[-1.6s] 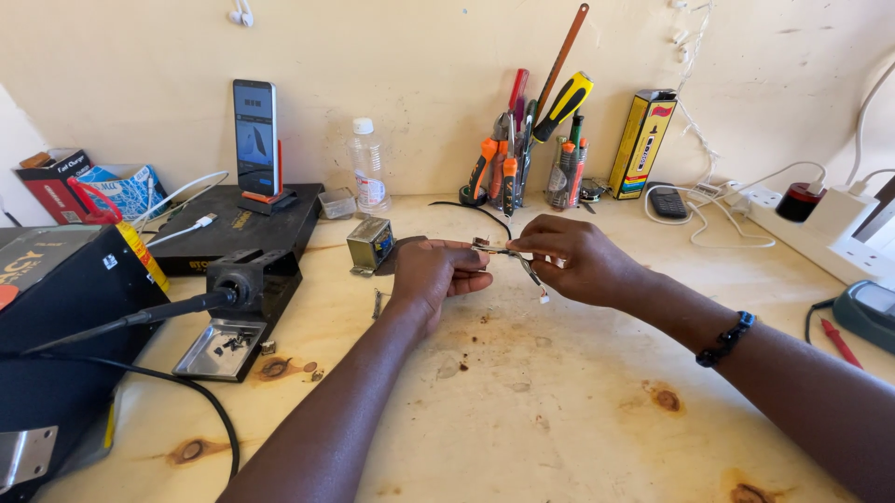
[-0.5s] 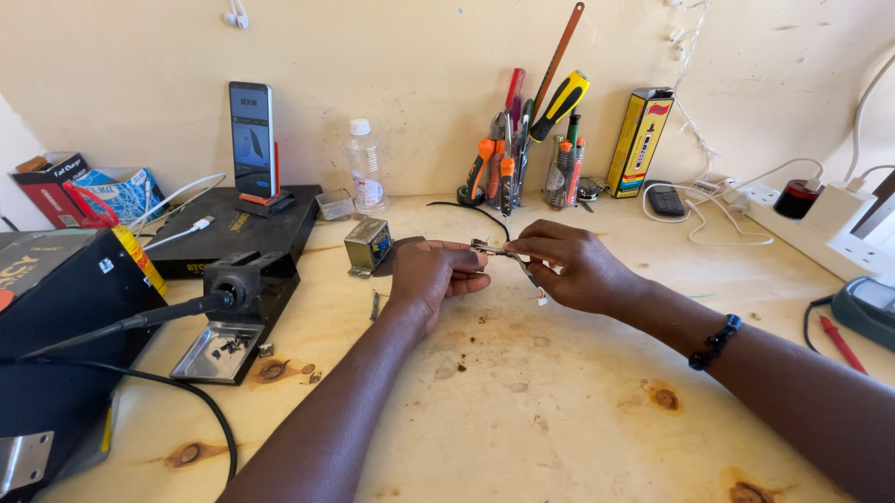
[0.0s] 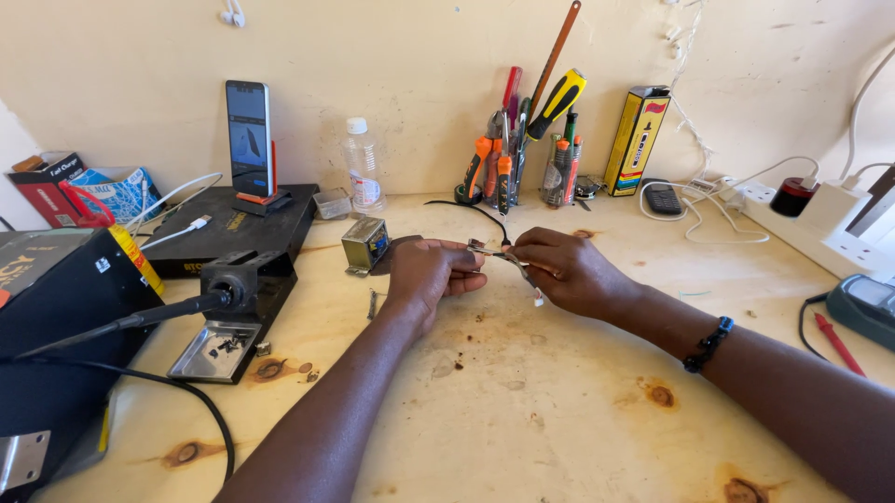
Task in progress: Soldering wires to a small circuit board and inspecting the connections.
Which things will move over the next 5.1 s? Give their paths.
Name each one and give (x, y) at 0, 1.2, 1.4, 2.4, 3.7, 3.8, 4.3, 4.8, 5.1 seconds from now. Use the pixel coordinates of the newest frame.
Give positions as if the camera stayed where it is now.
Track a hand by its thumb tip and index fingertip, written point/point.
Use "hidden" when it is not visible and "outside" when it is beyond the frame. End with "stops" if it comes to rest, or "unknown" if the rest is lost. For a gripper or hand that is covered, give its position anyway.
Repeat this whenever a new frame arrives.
small circuit board with cable and white connector: (475, 249) (467, 252) (470, 253) (482, 253) (484, 253) (485, 253) (492, 261) (495, 275) (494, 273)
small metal scissors: (522, 261) (546, 255) (542, 270) hidden hidden hidden hidden hidden hidden
left hand: (480, 257)/(475, 254) (472, 241)/(470, 245) (475, 241)/(474, 247) (485, 267)/(479, 255) (492, 266)/(485, 257) (492, 265)/(485, 256) (492, 272)/(491, 258) (493, 274)/(494, 269) (495, 273)/(493, 273)
right hand: (527, 261)/(511, 261) (560, 255)/(553, 254) (559, 268)/(552, 272) (502, 258)/(490, 253) (508, 258)/(498, 256) (502, 273)/(496, 257) (507, 269)/(500, 252) (512, 273)/(499, 259) (508, 273)/(497, 260)

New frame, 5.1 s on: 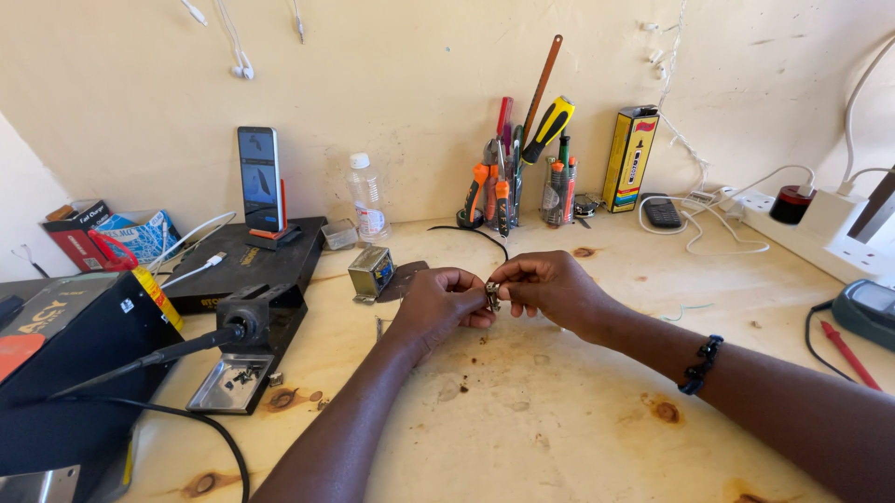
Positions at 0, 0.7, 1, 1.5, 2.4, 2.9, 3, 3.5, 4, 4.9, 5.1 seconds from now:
small circuit board with cable and white connector: (492, 295) (509, 279) (509, 277) (505, 281) (502, 291) (504, 314) (504, 314) (492, 308) (495, 307) (478, 289) (479, 289)
left hand: (492, 295)/(491, 295) (491, 283)/(490, 278) (494, 280)/(492, 274) (496, 283)/(493, 282) (486, 296)/(484, 296) (469, 288)/(463, 293) (463, 283)/(463, 287) (475, 306)/(485, 299) (508, 327)/(492, 298) (484, 313)/(478, 271) (483, 314)/(482, 273)
right hand: (506, 294)/(494, 282) (516, 282)/(501, 274) (516, 279)/(504, 269) (511, 281)/(502, 270) (513, 285)/(506, 276) (520, 282)/(508, 284) (530, 259)/(518, 257) (497, 280)/(498, 282) (523, 264)/(529, 257) (503, 283)/(502, 293) (501, 287)/(501, 295)

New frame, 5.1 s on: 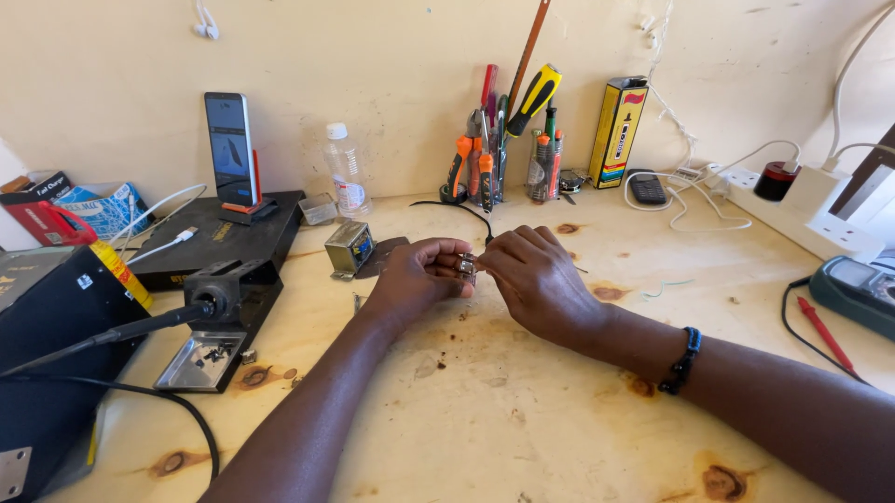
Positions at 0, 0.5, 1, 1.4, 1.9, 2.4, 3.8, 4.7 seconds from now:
left hand: (469, 291)/(469, 249) (469, 285)/(471, 252) (462, 276)/(469, 261) stops
right hand: (487, 264)/(487, 271) (479, 259)/(471, 259) (471, 253)/(455, 239) (477, 252)/(459, 238) (487, 258)/(459, 234) (487, 259)/(459, 232) (477, 263)/(461, 235) (478, 252)/(469, 232)

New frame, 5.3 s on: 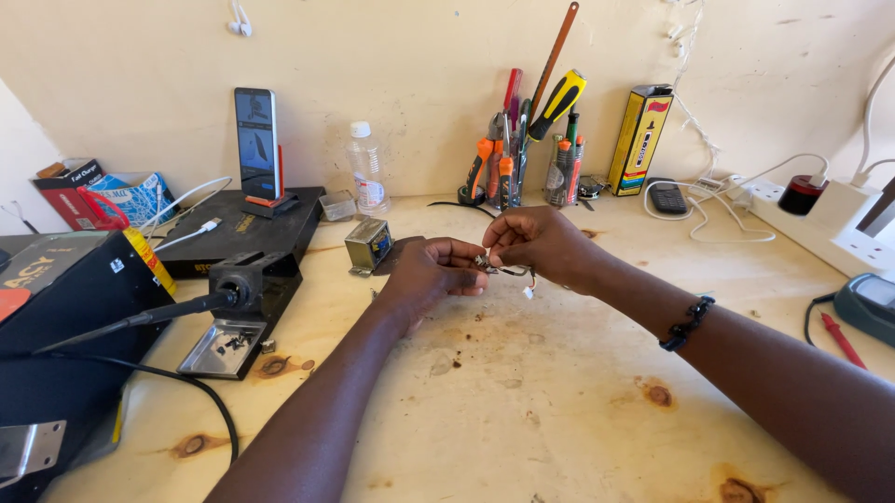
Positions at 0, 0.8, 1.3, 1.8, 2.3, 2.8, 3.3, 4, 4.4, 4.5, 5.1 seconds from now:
small circuit board with cable and white connector: (484, 263) (485, 272) (482, 286) (487, 292) stops
left hand: (483, 281)/(482, 255) (486, 290)/(486, 263) (476, 290)/(483, 277) (474, 296)/(484, 281) (476, 298)/(483, 284) (483, 295)/(487, 285) (480, 296)/(486, 285) (487, 298)/(489, 284) (483, 299)/(487, 285) (481, 300)/(486, 284) (481, 306)/(489, 286)
right hand: (490, 264)/(481, 246) (542, 242)/(536, 235) (588, 263)/(583, 260) (573, 251)/(564, 252) (498, 279)/(489, 272) (508, 283)/(499, 273) (508, 284)/(499, 272) (507, 328)/(495, 278) (515, 303)/(517, 303) (514, 304)/(517, 303) (507, 308)/(514, 302)

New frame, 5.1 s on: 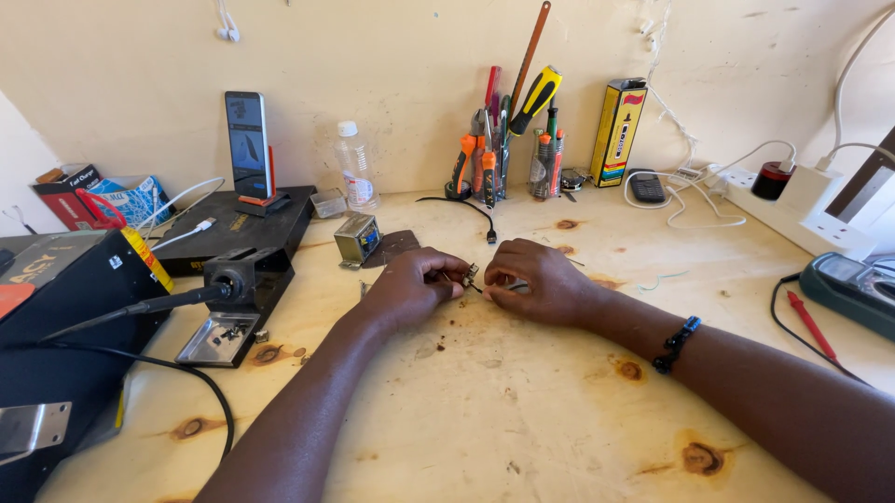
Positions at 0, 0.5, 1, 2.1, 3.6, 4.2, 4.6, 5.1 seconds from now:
black corded soldering iron: (175, 299) (175, 299) (175, 299) (175, 299) (159, 310) (387, 108) (441, 186) (440, 185)
small coil of solder wire: (364, 289) (364, 289) (364, 289) (364, 289) (406, 242) (390, 245) (379, 247) hidden
left hand: (461, 291)/(469, 272) (458, 290)/(468, 271) (457, 291)/(467, 274) (368, 245)/(378, 245) (407, 246)/(407, 250) (368, 233)/(367, 238) (371, 238)/(378, 247) (368, 238)/(375, 248)
right hand: (485, 290)/(491, 285) (496, 262)/(495, 269) (521, 210)/(515, 243) (515, 214)/(513, 247) (191, 327)/(188, 279) (370, 110)/(381, 117) (430, 187)/(429, 190) (424, 195)/(430, 201)

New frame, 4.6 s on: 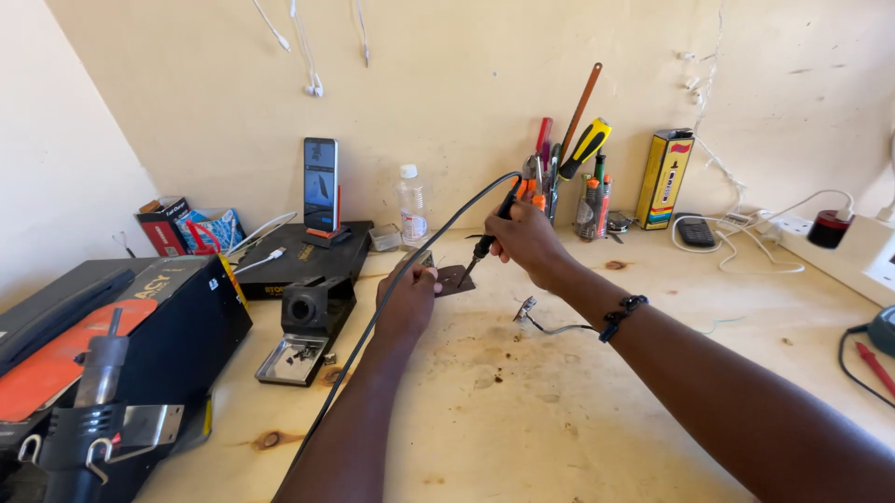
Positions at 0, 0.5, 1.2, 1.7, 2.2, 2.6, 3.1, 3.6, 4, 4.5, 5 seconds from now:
small circuit board with cable and white connector: (526, 309) (526, 309) (526, 309) (526, 309) (525, 309) (522, 313) (543, 317) (517, 313) (509, 308) (506, 305) (522, 300)
black corded soldering iron: (495, 226) (495, 225) (500, 223) (586, 211) (606, 233) (605, 238) (619, 228) (593, 247) (613, 223) (578, 254) (560, 278)
left hand: (430, 272)/(435, 281) (429, 272)/(433, 282) (433, 279)/(434, 285) (471, 286)/(470, 290) (523, 323)/(519, 326) (512, 314)/(509, 319) (542, 318)/(541, 314) (527, 316)/(524, 320) (516, 300)/(509, 310) (506, 296)/(508, 299) (516, 302)/(511, 308)
right hand: (486, 227)/(485, 230) (481, 234)/(486, 240) (483, 228)/(487, 240) (570, 205)/(568, 217) (575, 229)/(587, 236) (578, 235)/(589, 236) (593, 223)/(603, 225) (571, 240)/(586, 232) (587, 218)/(594, 215) (557, 249)/(559, 230) (524, 310)/(532, 263)

